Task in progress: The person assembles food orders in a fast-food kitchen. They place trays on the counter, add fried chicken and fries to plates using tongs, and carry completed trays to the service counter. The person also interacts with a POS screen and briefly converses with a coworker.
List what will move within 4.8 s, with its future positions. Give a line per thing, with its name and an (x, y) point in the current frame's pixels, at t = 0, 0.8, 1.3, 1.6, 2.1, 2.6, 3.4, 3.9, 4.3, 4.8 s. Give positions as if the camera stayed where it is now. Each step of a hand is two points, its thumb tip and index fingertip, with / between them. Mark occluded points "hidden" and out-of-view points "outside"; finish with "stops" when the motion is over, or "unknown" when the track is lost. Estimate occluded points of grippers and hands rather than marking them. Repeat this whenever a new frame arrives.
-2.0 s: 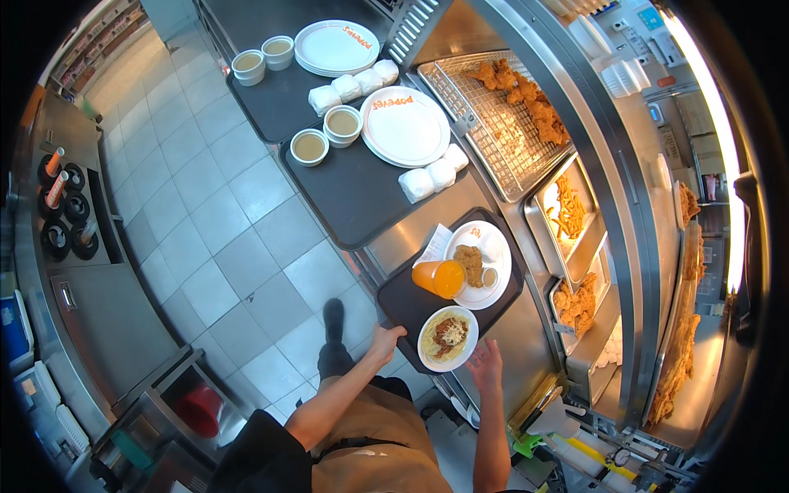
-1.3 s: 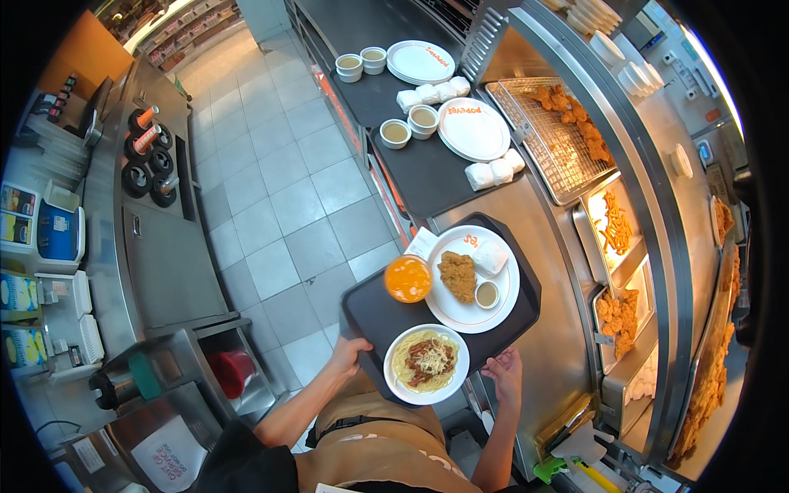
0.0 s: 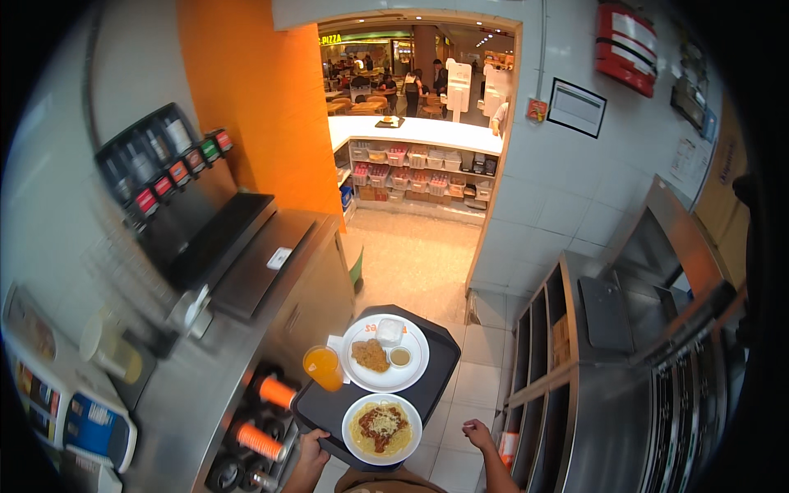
dark tray with spaghetti, chicken plate and orange drink: (376, 387) (411, 176) (422, 149) (426, 148) (433, 138) (439, 134) hidden hidden hidden hidden
left hand: (327, 433)/(325, 416) (393, 187)/(393, 186) (411, 156)/(410, 156) (418, 155)/(417, 155) (427, 152)/(429, 154) (386, 168)/(384, 171) (305, 144)/(303, 142) (305, 142)/(301, 141) (300, 139)/(297, 138) (326, 145)/(324, 145)
right hand: (463, 431)/(465, 429) (466, 249)/(465, 251) (426, 162)/(425, 164) (430, 156)/(429, 158) (444, 151)/(443, 152) (451, 145)/(449, 148) (344, 139)/(343, 139) (327, 145)/(322, 141) (336, 148)/(329, 145) (334, 150)/(328, 145)

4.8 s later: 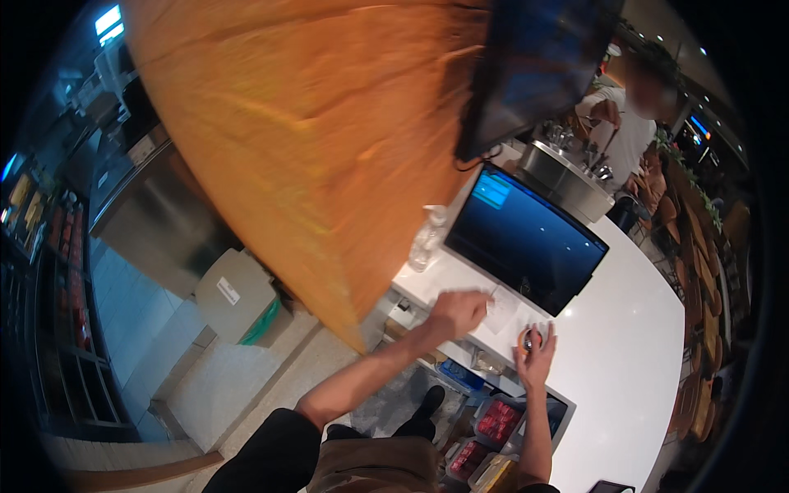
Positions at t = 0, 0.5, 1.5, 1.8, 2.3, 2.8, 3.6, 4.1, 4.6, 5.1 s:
metal tongs with black handles: hidden hidden hidden hidden hidden (51, 192) (51, 192) (51, 192) (52, 194) (33, 218)
left hand: (476, 307)/(484, 302) (220, 488)/(223, 487) (72, 317)/(74, 320) (61, 264)/(63, 262) (57, 244)/(59, 247) (55, 245)/(55, 247) (58, 233)/(58, 236) (57, 223)/(58, 229) (55, 193)/(57, 195) (38, 215)/(37, 219)
right hand: (522, 350)/(539, 328) (320, 372)/(329, 367) (109, 271)/(113, 272) (107, 248)/(110, 250) (69, 203)/(70, 204) (58, 220)/(60, 225) (59, 211)/(61, 215) (55, 197)/(55, 199) (56, 188)/(56, 188) (49, 199)/(49, 201)

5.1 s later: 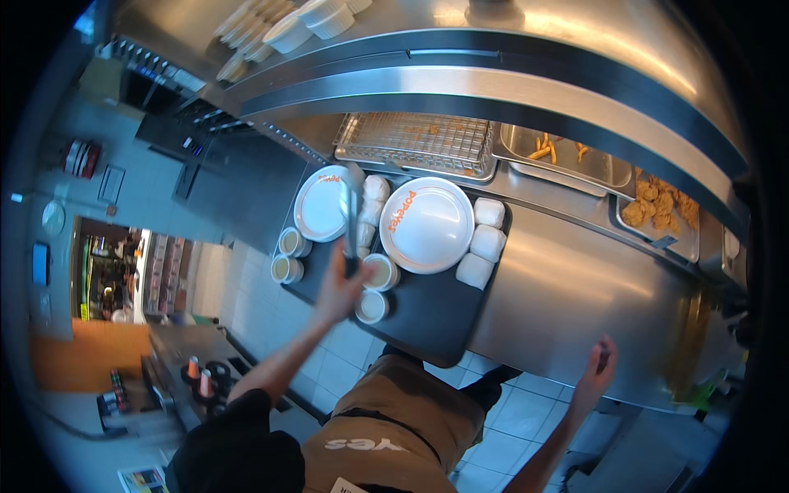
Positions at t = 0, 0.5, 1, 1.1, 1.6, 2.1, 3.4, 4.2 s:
metal tongs with black handles: (351, 228) (349, 117) (355, 112) (350, 117) (344, 124) (288, 220) (287, 190) hidden
fried chicken piece: hidden (389, 97) (384, 99) (383, 99) (377, 101) (324, 195) (327, 180) (327, 180)
left hand: (377, 264)/(364, 249) (358, 116)/(349, 125) (368, 96)/(363, 108) (363, 100)/(360, 111) (350, 111)/(348, 121) (287, 217)/(293, 224) (279, 211)/(278, 187) (390, 96)/(382, 91)
right hand: (597, 348)/(606, 337) (585, 318)/(604, 315) (588, 319)/(605, 315) (588, 318)/(605, 313) (590, 318)/(606, 313) (592, 314)/(608, 310) (593, 324)/(609, 317) (592, 326)/(607, 319)

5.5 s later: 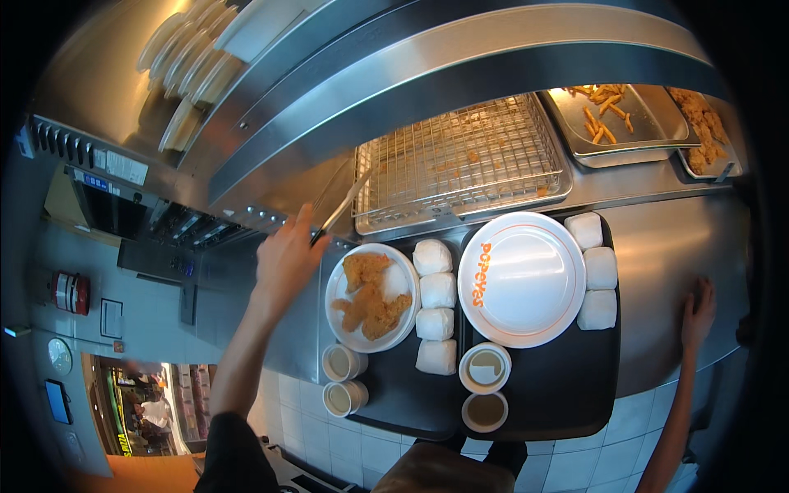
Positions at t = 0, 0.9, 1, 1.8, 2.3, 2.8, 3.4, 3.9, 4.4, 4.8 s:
metal tongs with black handles: (341, 207) (333, 306) (337, 308) (345, 241) (353, 190) (297, 329) (350, 205) (394, 119) (277, 329) (308, 327)
fried chicken piece: hidden hidden hidden hidden (417, 150) (352, 288) (357, 297) stops
fried chicken piece: hidden hidden hidden hidden hidden hidden hidden hidden (304, 288) (333, 287)
left hand: (325, 238)/(309, 206) (335, 321)/(340, 309) (336, 322)/(340, 314) (456, 100)/(445, 71) (349, 213)/(348, 212) (291, 360)/(284, 316) (458, 89)/(436, 66) (420, 65)/(423, 77) (281, 352)/(268, 325) (312, 345)/(301, 325)

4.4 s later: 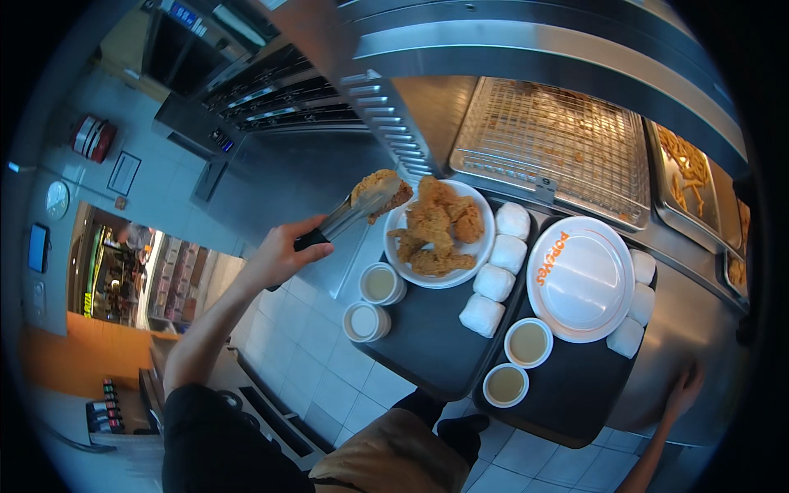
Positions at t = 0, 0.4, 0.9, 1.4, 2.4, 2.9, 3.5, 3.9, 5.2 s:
metal tongs with black handles: (339, 222) (359, 235) (355, 218) (363, 217) (436, 150) (479, 115) (355, 198) (399, 187) hidden
fried chicken piece: (380, 194) (397, 208) (401, 195) (415, 207) (410, 204) (410, 204) (410, 204) hidden hidden
fried chicken piece: hidden hidden hidden hidden hidden (509, 106) (451, 198) stops
left hand: (336, 247)/(326, 215) (358, 255)/(349, 232) (348, 244)/(344, 213) (339, 235)/(342, 211) (555, 92)/(540, 74) (465, 136)/(460, 106) (328, 225)/(348, 173) (401, 213)/(388, 175) (537, 110)/(529, 83)
right hand: (690, 372)/(701, 363) (693, 375)/(703, 366) (691, 377)/(701, 368) (689, 384)/(699, 373) (683, 389)/(693, 379) (686, 383)/(696, 372) (686, 378)/(696, 368) (683, 378)/(694, 368) (679, 391)/(688, 380)

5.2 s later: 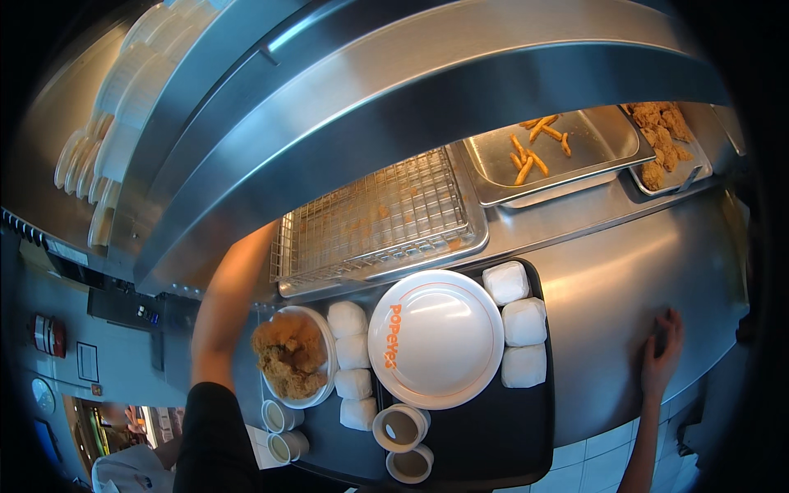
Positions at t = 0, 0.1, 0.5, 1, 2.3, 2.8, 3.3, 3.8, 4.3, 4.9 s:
metal tongs with black handles: hidden hidden hidden (313, 213) (236, 399) (238, 410) (216, 360) (225, 370) (223, 313) (245, 306)
fried chicken piece: (288, 330) (288, 330) (288, 330) (288, 330) (288, 330) (288, 330) (288, 330) (288, 330) (288, 330) (286, 306)
fried chicken piece: hidden hidden hidden hidden (277, 390) (278, 395) (252, 343) (273, 353) stops
left hand: (330, 189)/(317, 163) (321, 196)/(308, 172) (311, 190)/(302, 186) (328, 191)/(333, 201) (230, 417)/(225, 387) (238, 428)/(230, 396) (205, 382)/(201, 344) (214, 392)/(208, 352) (219, 337)/(216, 313) (243, 323)/(242, 313)
right hand: (657, 340)/(663, 321) (657, 339)/(663, 321) (659, 336)/(664, 319) (659, 328)/(665, 309) (634, 369)/(652, 349) (629, 372)/(648, 352) (626, 375)/(646, 355) unknown

